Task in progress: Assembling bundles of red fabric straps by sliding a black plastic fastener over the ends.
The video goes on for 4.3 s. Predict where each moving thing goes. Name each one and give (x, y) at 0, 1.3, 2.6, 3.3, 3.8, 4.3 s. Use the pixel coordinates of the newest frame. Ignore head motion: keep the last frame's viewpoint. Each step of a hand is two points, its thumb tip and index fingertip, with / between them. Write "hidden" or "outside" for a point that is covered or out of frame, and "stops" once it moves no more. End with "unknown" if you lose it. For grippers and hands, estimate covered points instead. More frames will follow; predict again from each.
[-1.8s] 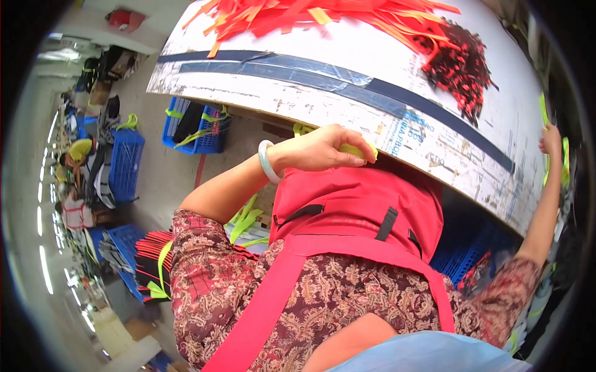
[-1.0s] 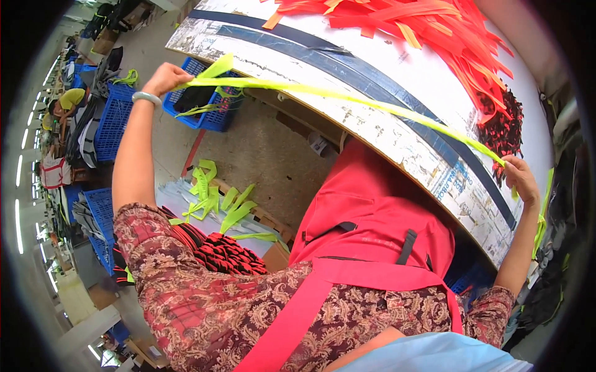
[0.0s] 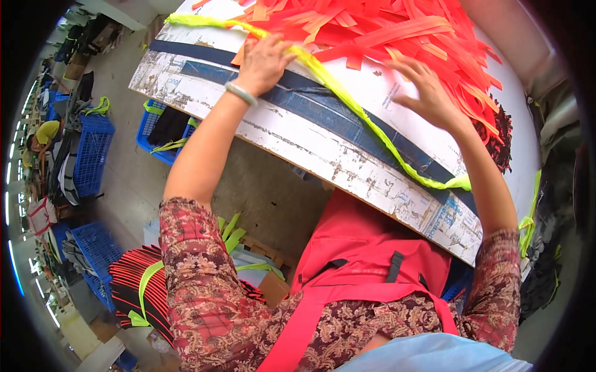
left hand: (293, 56)/(290, 43) (269, 75)/(261, 58) (376, 146)/(387, 130) (396, 167)/(409, 153) (464, 296)/(471, 279) unknown
right hand: (397, 99)/(388, 62) (390, 41)/(374, 25) (466, 193)/(474, 183) (474, 168)/(497, 162) (527, 265)/(546, 251) unknown

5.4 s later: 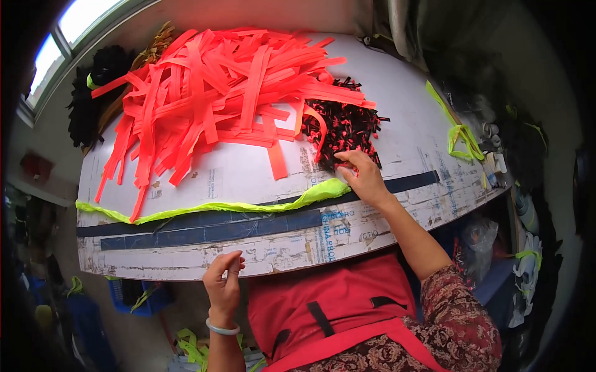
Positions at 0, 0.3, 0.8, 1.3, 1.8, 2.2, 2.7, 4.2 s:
bundle of red straps: hidden hidden hidden (195, 138) (219, 38) (240, 265) (270, 273) (276, 279)
left hand: (238, 261)/(240, 253) (238, 242)/(239, 236) (249, 242)/(249, 235) (249, 244)/(249, 236) (237, 239)/(238, 234) (261, 278)/(257, 249) (284, 280)/(292, 269) (274, 269)/(281, 262)
right hand: (341, 170)/(339, 157) (292, 174)/(287, 161) (203, 140)/(183, 130) (205, 139)/(195, 128) (200, 9)/(200, 24) (235, 276)/(214, 255) (288, 263)/(289, 258) (285, 247)/(271, 238)

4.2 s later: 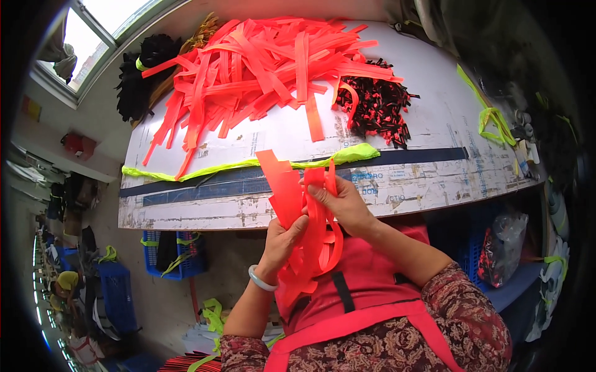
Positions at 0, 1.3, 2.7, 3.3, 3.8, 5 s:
bundle of red straps: (303, 223) (316, 231) (307, 254) (229, 204) (269, 240) (287, 212)
pile of black and red fasteners: (374, 105) (374, 105) (374, 105) (374, 105) (374, 105) (379, 121)
left hand: (302, 215)/(310, 211) (304, 223)/(313, 225) (321, 228)/(324, 216) (209, 175)/(241, 190) (275, 219)/(277, 222) (299, 202)/(300, 202)
right hand: (313, 189)/(302, 183) (318, 195)/(319, 197) (301, 244)/(272, 210) (257, 252)/(255, 246) (371, 126)/(371, 121) (373, 108)/(374, 99)

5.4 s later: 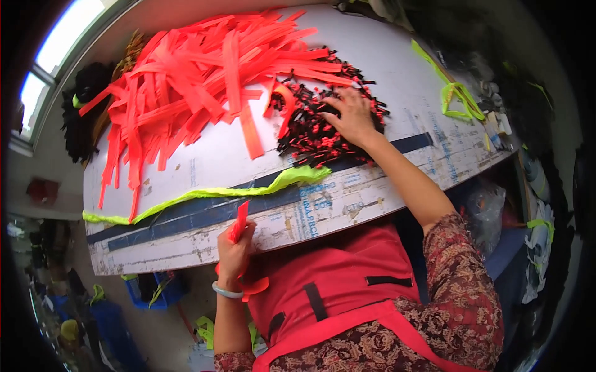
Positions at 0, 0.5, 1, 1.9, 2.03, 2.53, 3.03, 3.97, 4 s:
bundle of red straps: (240, 242) (269, 260) (256, 270) (258, 282) (263, 280) (261, 269) (256, 276) (259, 283) (259, 284)
black plastic fastener: hidden hidden hidden hidden hidden hidden (326, 160) (280, 261) (280, 262)
left hand: (251, 226)/(252, 225) (291, 257)/(294, 251) (282, 254)/(283, 244) (271, 258)/(273, 257) (273, 257)/(274, 257) (273, 255)/(273, 255) (267, 259)/(268, 251) (273, 263)/(275, 258) (274, 264)/(275, 258)
right hand: (325, 116)/(328, 100) (287, 224)/(283, 220) (278, 243)/(277, 242) (278, 257)/(279, 254) (280, 258)/(281, 254) (296, 222)/(296, 221) (327, 169)/(328, 167) (285, 259)/(278, 252) (285, 259)/(278, 251)

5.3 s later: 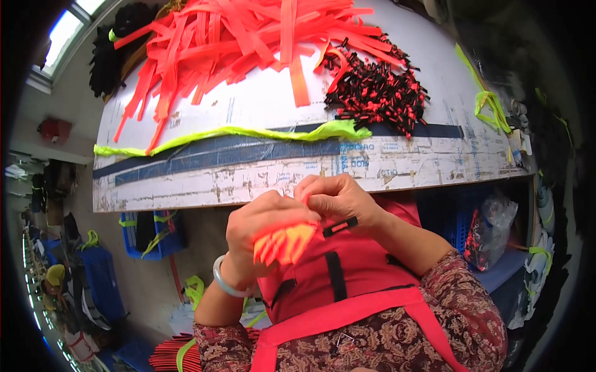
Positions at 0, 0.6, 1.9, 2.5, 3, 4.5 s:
bundle of red straps: (284, 242) (272, 230) (268, 234) (268, 232) (265, 234) (270, 235)
black plastic fastener: (339, 226) (299, 228) (293, 234) (298, 232) (296, 235) (298, 242)
left hand: (304, 231)/(309, 212) (284, 217)/(287, 210) (280, 219)/(285, 215) (283, 219)/(287, 217) (279, 219)/(283, 218) (289, 228)/(292, 221)
right hand: (308, 200)/(295, 201) (294, 204)/(288, 202) (296, 216)/(296, 217) (297, 215)/(299, 218) (297, 219)/(299, 221) (293, 235)/(289, 223)

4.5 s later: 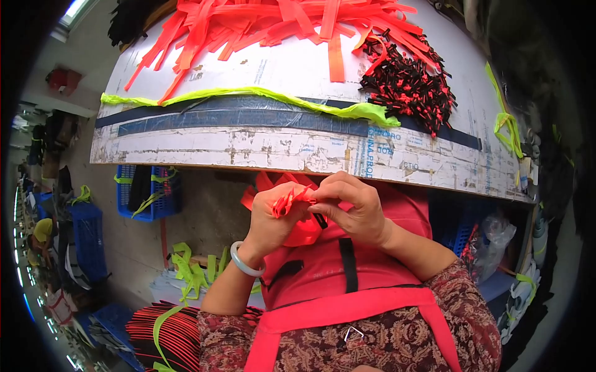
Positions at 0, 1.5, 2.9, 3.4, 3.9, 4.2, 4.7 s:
bundle of red straps: (289, 206) (288, 208) (291, 210) (291, 209) (295, 206) (296, 206) (307, 204)
black plastic fastener: (319, 218) (319, 226) (317, 228) (322, 224) (323, 221) (326, 217) (339, 200)
left hand: (309, 202)/(313, 195) (313, 214)/(322, 205) (315, 216)/(321, 208) (320, 208)/(324, 204) (320, 207)/(326, 200) (322, 205)/(325, 197) (334, 187)/(337, 187)
right hand: (315, 210)/(314, 196) (316, 216)/(319, 204) (319, 214)/(323, 204) (323, 208)/(325, 199) (324, 208)/(326, 198) (326, 201)/(327, 192) (340, 181)/(341, 184)

